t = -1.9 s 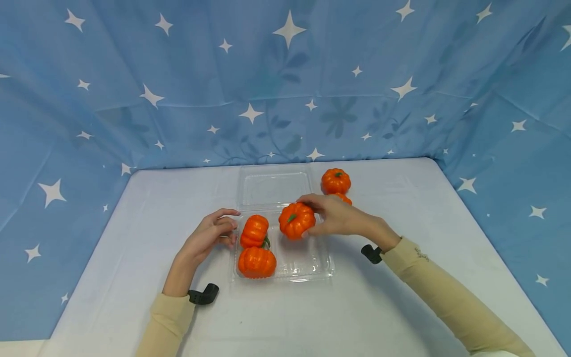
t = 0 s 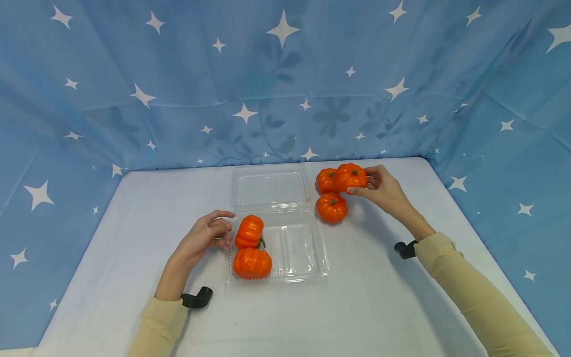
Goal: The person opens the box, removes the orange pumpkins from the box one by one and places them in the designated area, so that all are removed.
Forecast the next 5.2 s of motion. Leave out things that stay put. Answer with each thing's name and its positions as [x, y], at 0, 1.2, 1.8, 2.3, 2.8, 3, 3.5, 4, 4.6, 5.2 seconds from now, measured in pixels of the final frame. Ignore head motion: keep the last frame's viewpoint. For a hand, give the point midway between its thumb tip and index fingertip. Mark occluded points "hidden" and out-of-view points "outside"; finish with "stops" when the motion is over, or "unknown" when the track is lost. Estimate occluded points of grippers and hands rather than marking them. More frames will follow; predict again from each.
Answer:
small orange pumpkin: [351, 179] [359, 194] stops
right hand: [362, 180] [371, 195] [369, 193] [370, 187] [360, 185] [354, 189] [331, 207] [300, 225] [278, 241] [266, 257]

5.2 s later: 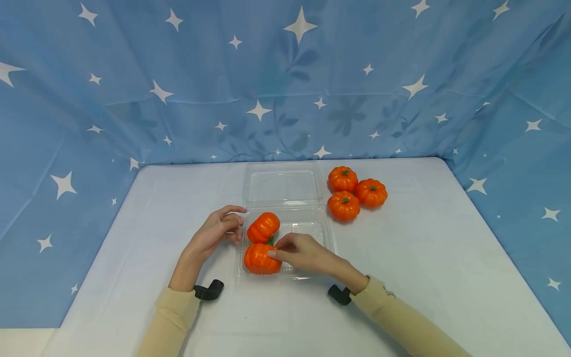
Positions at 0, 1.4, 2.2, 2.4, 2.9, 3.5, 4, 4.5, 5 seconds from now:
small orange pumpkin: [262, 259] [259, 259] [264, 260] [268, 258] [283, 249] [311, 235] [337, 223] [360, 221] [372, 220]
right hand: [277, 253] [265, 258] [271, 259] [276, 258] [293, 249] [323, 239] [350, 228] [372, 226] [385, 225]

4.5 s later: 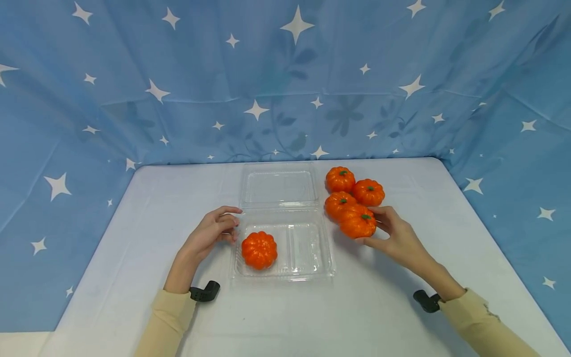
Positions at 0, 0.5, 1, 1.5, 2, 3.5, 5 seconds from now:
small orange pumpkin: [358, 222] [370, 221] stops
right hand: [370, 227] [383, 225] [386, 224] [383, 223] [382, 222] [352, 212] [265, 229]

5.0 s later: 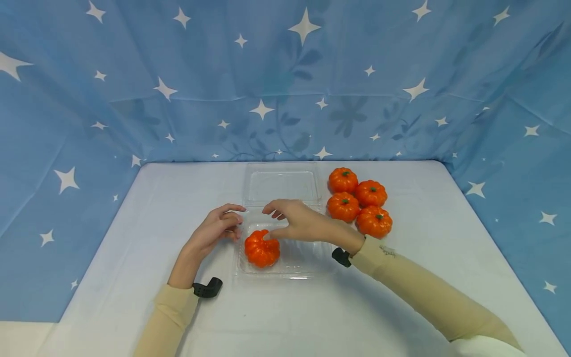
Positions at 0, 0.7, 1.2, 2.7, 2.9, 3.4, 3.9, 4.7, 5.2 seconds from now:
small orange pumpkin: [262, 249] [262, 250] [262, 251] [269, 252] [272, 253] [280, 254] [285, 253] [287, 251] [287, 243]
right hand: [268, 226] [253, 241] [257, 247] [263, 244] [267, 251] [277, 246] [288, 253] [292, 249] [294, 242]

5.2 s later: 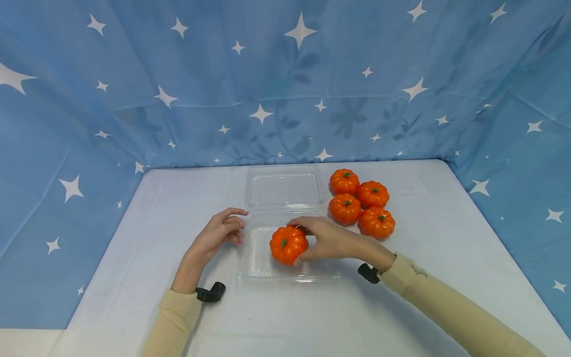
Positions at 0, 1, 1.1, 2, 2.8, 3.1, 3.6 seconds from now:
small orange pumpkin: [289, 246] [313, 233] [316, 232] [350, 226] [351, 242] [352, 239] [353, 236]
right hand: [295, 245] [321, 234] [324, 232] [359, 229] [360, 247] [360, 244] [363, 239]

